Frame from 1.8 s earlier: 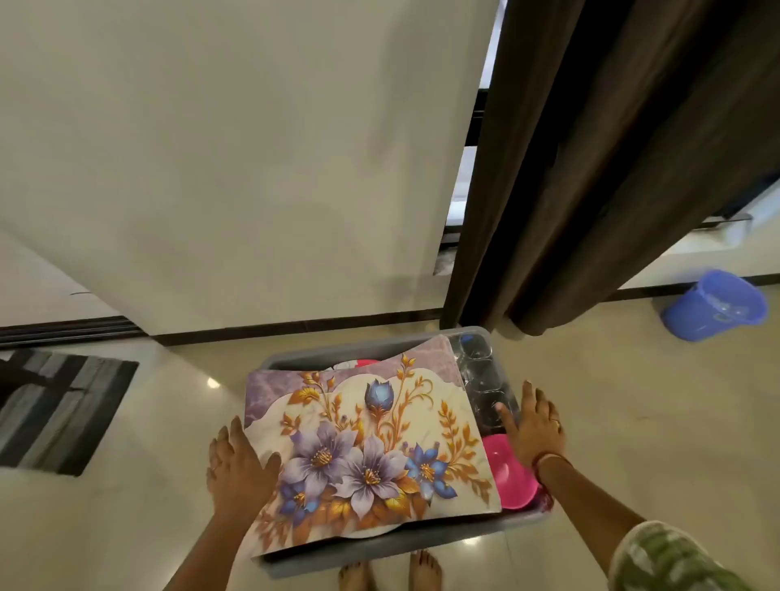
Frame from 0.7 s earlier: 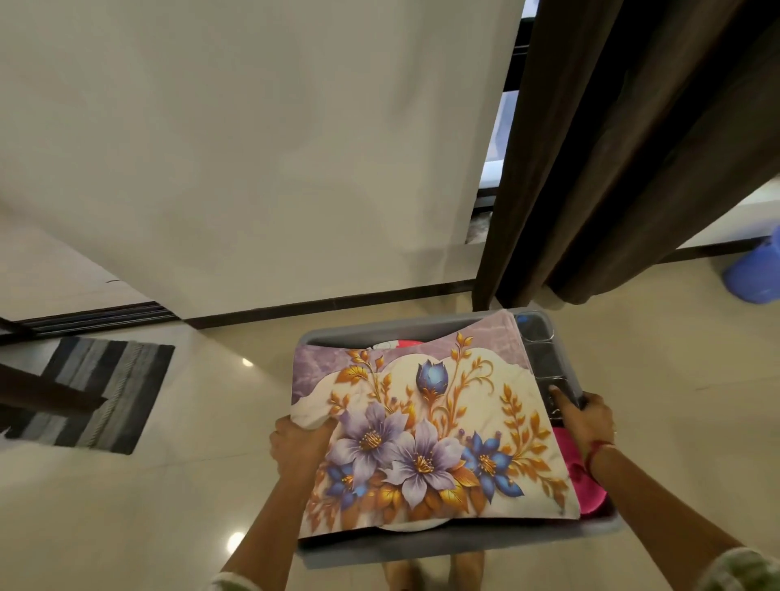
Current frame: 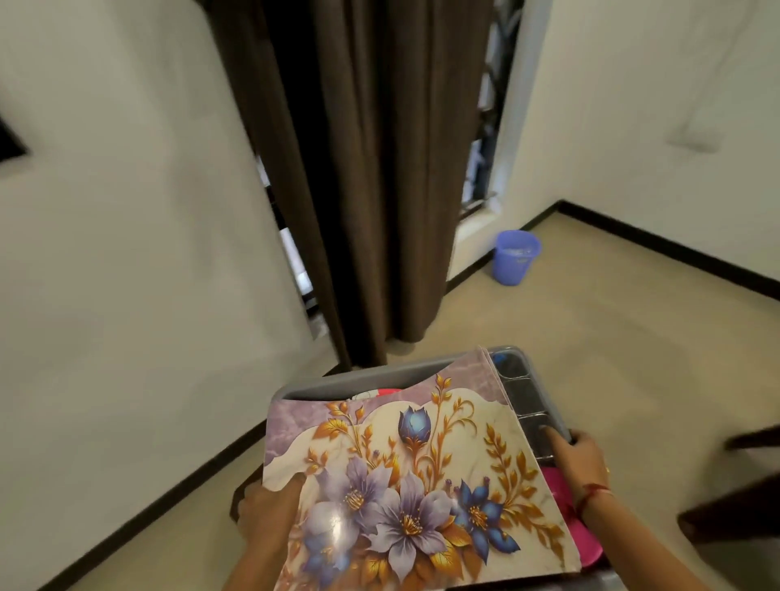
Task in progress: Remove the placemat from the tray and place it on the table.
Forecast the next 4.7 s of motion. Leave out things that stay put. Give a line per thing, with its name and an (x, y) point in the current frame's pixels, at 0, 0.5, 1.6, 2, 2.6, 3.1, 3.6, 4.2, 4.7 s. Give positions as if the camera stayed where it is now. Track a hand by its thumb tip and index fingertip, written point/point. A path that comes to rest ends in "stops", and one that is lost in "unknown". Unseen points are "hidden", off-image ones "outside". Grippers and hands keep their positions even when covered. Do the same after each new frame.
grey plastic tray: (427, 481) (643, 574) hidden hidden hidden hidden hidden hidden hidden
floral placemat: (412, 487) (628, 566) hidden hidden hidden hidden hidden hidden hidden
left hand: (308, 467)/(284, 491) (501, 424)/(467, 433) outside unknown
right hand: (543, 426)/(548, 442) outside unknown

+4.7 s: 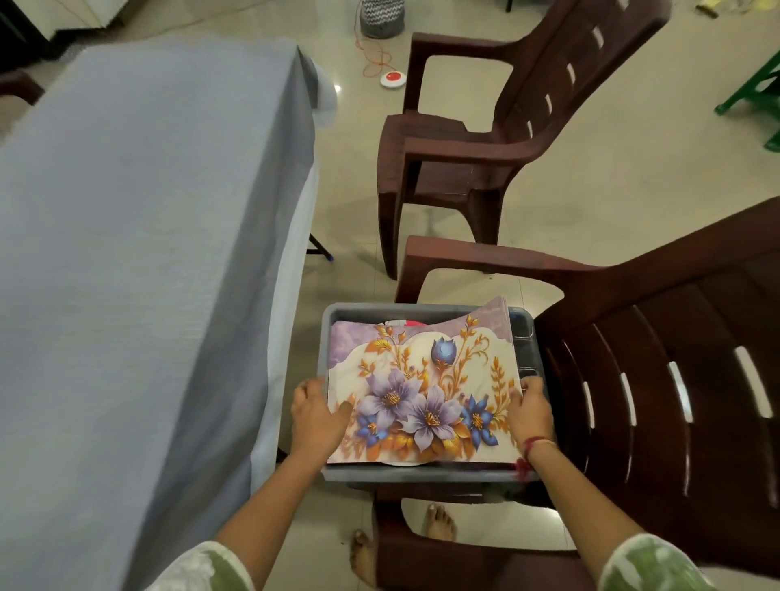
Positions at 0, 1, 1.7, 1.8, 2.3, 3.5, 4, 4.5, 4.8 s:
floral placemat: (422, 392) (458, 296) outside outside (2, 468) outside outside (63, 197) (133, 146)
floral placemat: hidden hidden hidden hidden hidden (104, 415) (81, 422) stops
left hand: (347, 400)/(323, 378) (281, 296)/(211, 277) outside outside outside outside outside outside (42, 240)/(43, 237)
right hand: (516, 390)/(517, 389) (769, 244)/(695, 208) (163, 388)/(157, 392) (105, 403)/(101, 404) (74, 292)/(75, 290) outside (80, 179)/(67, 182) (126, 116)/(119, 115) (182, 77)/(176, 80)

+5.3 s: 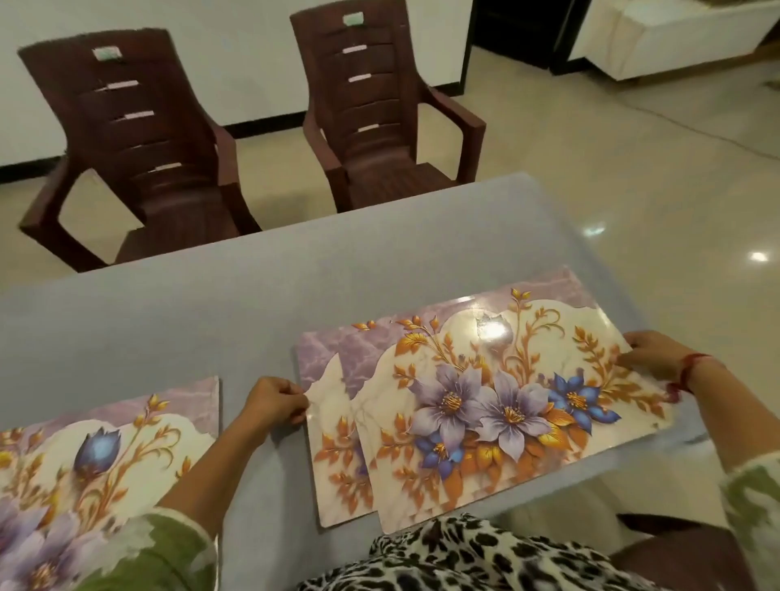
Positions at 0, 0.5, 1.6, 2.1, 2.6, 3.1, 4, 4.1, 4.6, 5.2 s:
floral placemat: (500, 390) (512, 270) (544, 295) (534, 268) (536, 234) (479, 231) (442, 253) (442, 255) (423, 267) (375, 307)
floral placemat: (427, 408) (449, 417) (444, 411) stops
floral placemat: hidden hidden hidden hidden hidden hidden hidden hidden (429, 306) (434, 285)
left hand: (302, 408)/(301, 411) (303, 413)/(304, 420) (469, 331)/(466, 335) (485, 306)/(474, 308) (546, 287)/(532, 292) (538, 299)/(519, 309) (544, 222)/(548, 245) (540, 220)/(544, 237) (531, 225)/(543, 242) (515, 232)/(519, 240)
right hand: (617, 361)/(612, 357) (635, 294)/(634, 289) (652, 249)/(638, 249) (625, 221)/(618, 218) (586, 167)/(574, 164) (482, 145)/(469, 145) (352, 213)/(348, 228) (350, 218)/(346, 235) (337, 253)/(332, 259) (272, 270)/(279, 277)

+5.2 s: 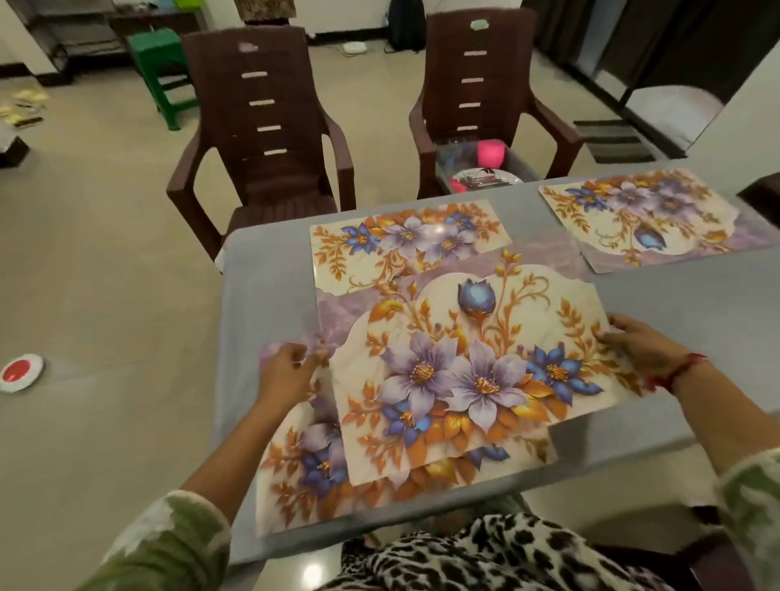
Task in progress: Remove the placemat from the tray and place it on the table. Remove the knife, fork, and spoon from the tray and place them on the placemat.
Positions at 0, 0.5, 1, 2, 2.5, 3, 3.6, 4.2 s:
floral placemat: (469, 359) (624, 324) (675, 333) (660, 349) (636, 345) stops
floral placemat: (390, 439) (353, 402) (353, 402) (353, 402) (353, 402) hidden hidden hidden
left hand: (318, 352)/(312, 355) (521, 289)/(536, 295) (603, 311)/(579, 287) (622, 339)/(592, 323) (739, 240)/(706, 223) outside outside/(772, 170) (647, 132)/(630, 135)
right hand: (597, 336)/(584, 329) (772, 316)/(759, 312) outside outside outside outside outside (649, 99)/(642, 104)

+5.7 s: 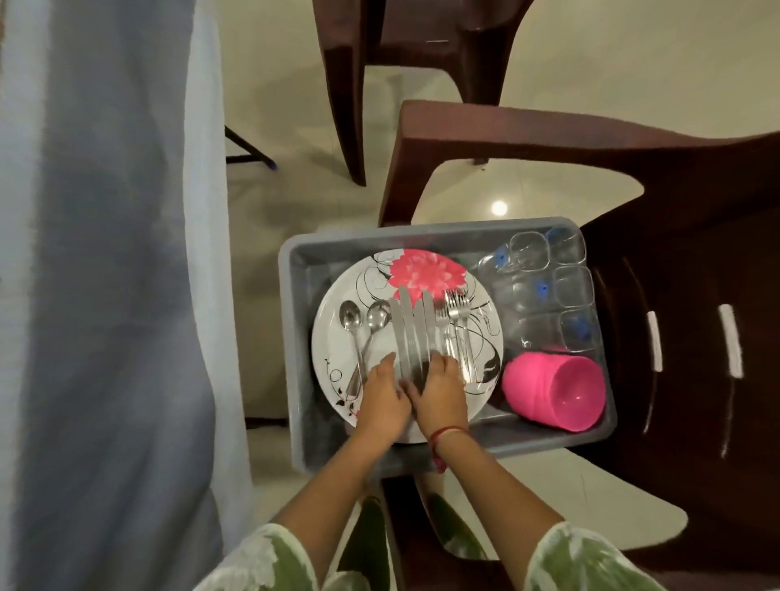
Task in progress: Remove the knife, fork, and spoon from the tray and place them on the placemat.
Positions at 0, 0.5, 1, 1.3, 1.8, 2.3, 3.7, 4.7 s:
steel table knife: (431, 335) (427, 334) (410, 335) (423, 336) (421, 332) (417, 337) (407, 349) (304, 456)
steel table knife: (406, 339) (402, 336) (400, 334) (412, 335) (402, 335) (396, 340) (344, 372) (278, 420)
left hand: (397, 386)/(395, 353) (405, 358)/(413, 366) (405, 355)/(416, 350) (405, 352)/(410, 350) (410, 354)/(412, 350) (401, 359)/(411, 360) (348, 349)/(365, 353) (252, 392)/(295, 386)
right hand: (409, 377)/(431, 352) (432, 352)/(440, 348) (407, 384)/(417, 374) (425, 355)/(428, 352) (421, 359)/(421, 359) (410, 360)/(409, 361) (398, 368)/(407, 361) (295, 468)/(295, 491)

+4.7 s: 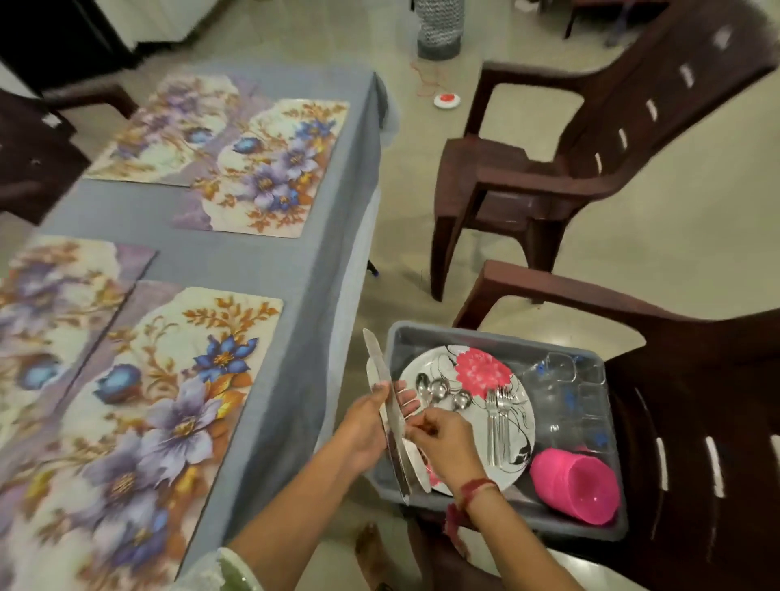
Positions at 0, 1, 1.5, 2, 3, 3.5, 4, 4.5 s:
steel table knife: (402, 433) (187, 382) (202, 311) (179, 304) stops
steel table knife: hidden hidden (98, 432) (105, 350) (285, 128) (290, 114) stops
steel table knife: hidden hidden (96, 445) (96, 367) (191, 170) (214, 153) (241, 120) (250, 54)
steel table knife: (389, 412) (47, 538) (100, 433) (116, 364) (209, 180) (230, 162) (248, 125) (253, 93)
left hand: (387, 385)/(408, 389) (37, 509)/(55, 492) (73, 407)/(93, 391) (96, 341)/(106, 328) (198, 159)/(200, 154) (217, 143)/(218, 138) (222, 109)/(235, 111) (220, 87)/(226, 71)
right hand: (401, 431)/(404, 436) (167, 389)/(173, 390) (198, 313)/(200, 311) (167, 287)/(186, 289) (291, 130)/(292, 133) (293, 109)/(296, 113) (252, 84)/(261, 85) (263, 58)/(258, 55)

